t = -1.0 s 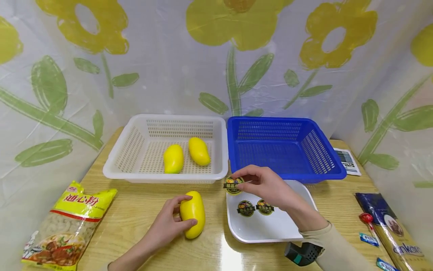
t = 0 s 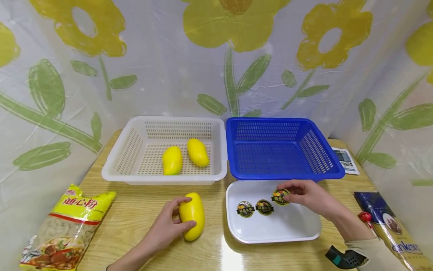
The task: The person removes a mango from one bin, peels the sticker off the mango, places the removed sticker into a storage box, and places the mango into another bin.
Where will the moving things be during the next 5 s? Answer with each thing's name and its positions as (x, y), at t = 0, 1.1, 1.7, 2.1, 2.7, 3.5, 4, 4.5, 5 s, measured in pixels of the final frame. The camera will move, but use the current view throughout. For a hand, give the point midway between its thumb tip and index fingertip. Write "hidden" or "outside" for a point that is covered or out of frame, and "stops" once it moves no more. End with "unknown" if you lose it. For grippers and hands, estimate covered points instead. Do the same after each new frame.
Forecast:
right hand: (274, 192) (272, 197) (270, 201) (272, 203) (270, 202) (276, 201) (272, 199) (270, 199) (253, 196)

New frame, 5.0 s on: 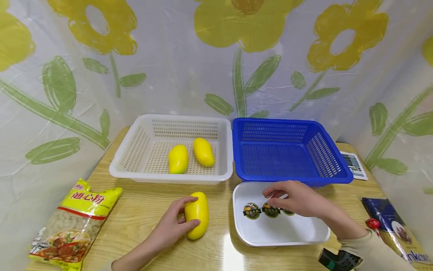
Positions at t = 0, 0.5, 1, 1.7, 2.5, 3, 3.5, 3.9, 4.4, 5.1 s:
yellow mango: (197, 215) (198, 215) (196, 215) (195, 214) (195, 215) (195, 213) (195, 215) (201, 217) (205, 201) (201, 158)
left hand: (194, 208) (194, 207) (150, 181) (116, 162) stops
right hand: (259, 198) (222, 194) (201, 201) (188, 209) (184, 209) (181, 208) (181, 211) (187, 210) (194, 193) (190, 148)

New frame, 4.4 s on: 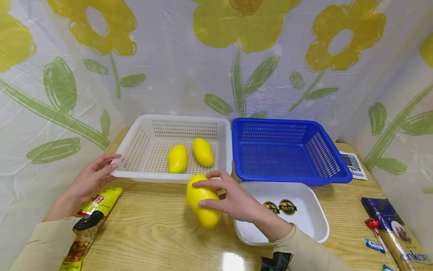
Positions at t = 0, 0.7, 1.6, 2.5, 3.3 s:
yellow mango: (204, 200) (200, 158) (189, 161) (182, 160) (183, 158)
right hand: (192, 193) (189, 148) (178, 153) (173, 151) (177, 136)

